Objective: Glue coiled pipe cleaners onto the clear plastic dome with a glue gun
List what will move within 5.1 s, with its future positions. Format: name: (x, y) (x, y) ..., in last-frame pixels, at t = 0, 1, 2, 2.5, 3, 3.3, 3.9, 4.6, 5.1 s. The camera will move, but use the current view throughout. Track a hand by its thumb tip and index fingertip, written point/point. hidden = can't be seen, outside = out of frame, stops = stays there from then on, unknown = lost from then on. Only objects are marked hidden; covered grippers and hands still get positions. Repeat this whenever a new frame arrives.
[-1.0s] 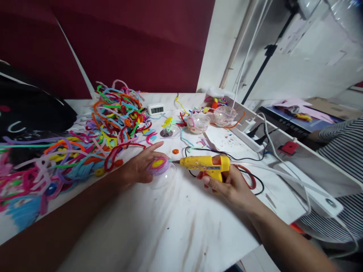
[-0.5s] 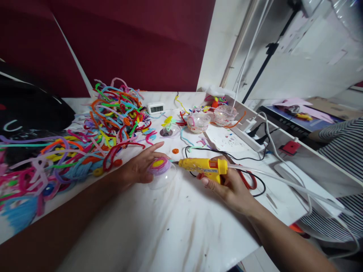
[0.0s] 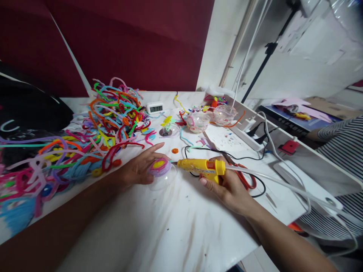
yellow hot glue gun: (202, 166) (204, 169) (204, 170) (204, 171) (203, 170) (204, 171) (212, 166) (201, 188) (183, 202)
clear plastic dome with coiled pipe cleaners: (161, 172) (161, 174) (161, 175) (162, 175) (162, 174) (162, 175) (161, 174) (163, 174) (166, 178)
left hand: (155, 179)/(163, 145) (156, 180)/(164, 145) (156, 181)/(164, 147) (155, 181)/(164, 146) (154, 182)/(164, 147) (153, 181)/(163, 147) (154, 181)/(163, 145) (156, 184)/(165, 146) (162, 190)/(169, 152)
right hand: (201, 180)/(203, 175) (204, 182)/(204, 175) (204, 183)/(205, 177) (205, 184)/(207, 177) (205, 182)/(207, 176) (206, 184)/(207, 177) (210, 180)/(210, 173) (209, 189)/(210, 181) (190, 186)/(177, 176)

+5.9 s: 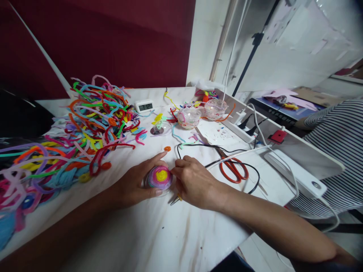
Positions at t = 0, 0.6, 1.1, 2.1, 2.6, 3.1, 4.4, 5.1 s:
left hand: (161, 190)/(165, 154) (160, 192)/(171, 174) (158, 189)/(168, 171) (160, 183)/(168, 165) (157, 182)/(169, 166) (155, 184)/(166, 163) (155, 184)/(165, 166) (158, 183)/(169, 166)
right hand: (175, 184)/(175, 184) (172, 185)/(172, 183) (166, 180)/(170, 183) (167, 177)/(170, 177) (168, 177)/(170, 177) (168, 178)/(169, 177) (166, 179)/(168, 177) (163, 179)/(170, 177)

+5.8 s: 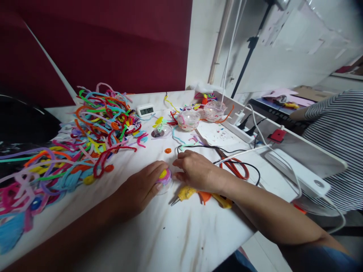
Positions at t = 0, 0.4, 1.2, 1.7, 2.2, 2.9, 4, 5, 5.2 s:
yellow hot glue gun: (192, 192) (192, 192) (196, 187) (203, 154) (200, 158) (197, 162) stops
clear plastic dome with coiled pipe cleaners: (162, 179) (163, 179) (161, 178) (157, 172) (159, 172) stops
left hand: (160, 183)/(171, 169) (159, 184)/(168, 165) (158, 183)/(164, 159) (154, 178)/(157, 152) (155, 179)/(158, 153) stops
right hand: (175, 175)/(178, 172) (176, 175)/(177, 170) (214, 196)/(211, 192) (207, 167)/(209, 162) (200, 169)/(199, 165) (198, 173)/(196, 166) (198, 172)/(198, 166) (198, 172)/(196, 163) (199, 172)/(196, 163)

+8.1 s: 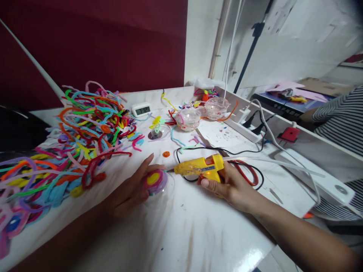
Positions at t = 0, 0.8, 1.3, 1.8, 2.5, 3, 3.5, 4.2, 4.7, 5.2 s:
yellow hot glue gun: (200, 167) (201, 170) (205, 171) (203, 183) (205, 177) stops
left hand: (148, 191)/(151, 157) (149, 193)/(153, 159) (149, 192)/(152, 157) (155, 193)/(158, 161) (157, 193)/(160, 162) (157, 193)/(159, 163) (157, 193)/(160, 163) (158, 195)/(159, 161) (155, 200)/(162, 164) (152, 197)/(158, 159)
right hand: (200, 181)/(199, 170) (202, 184)/(200, 172) (206, 186)/(204, 179) (208, 196)/(213, 186) (184, 188)/(166, 174) (179, 186)/(165, 172) (168, 191)/(163, 171) (165, 195)/(164, 172) (162, 194)/(161, 172) (163, 193)/(160, 176)

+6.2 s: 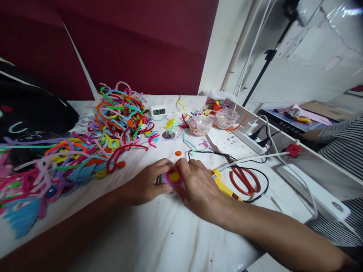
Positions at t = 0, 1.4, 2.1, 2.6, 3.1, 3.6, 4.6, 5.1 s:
clear plastic dome with coiled pipe cleaners: (173, 179) (169, 179) (171, 169) (170, 168) (169, 169) (171, 172) (166, 170) (166, 169)
left hand: (173, 187)/(176, 180) (170, 184)/(179, 169) (169, 179)/(171, 156) (167, 179)/(169, 153) (168, 181)/(171, 155) (169, 180)/(174, 163) (172, 182)/(170, 153) (172, 183)/(168, 151)
right hand: (179, 185)/(176, 176) (184, 187)/(181, 165) (184, 179)/(185, 150) (183, 180)/(184, 151) (181, 181)/(183, 153) (182, 183)/(186, 156) (180, 178)/(183, 154) (182, 176)/(184, 153)

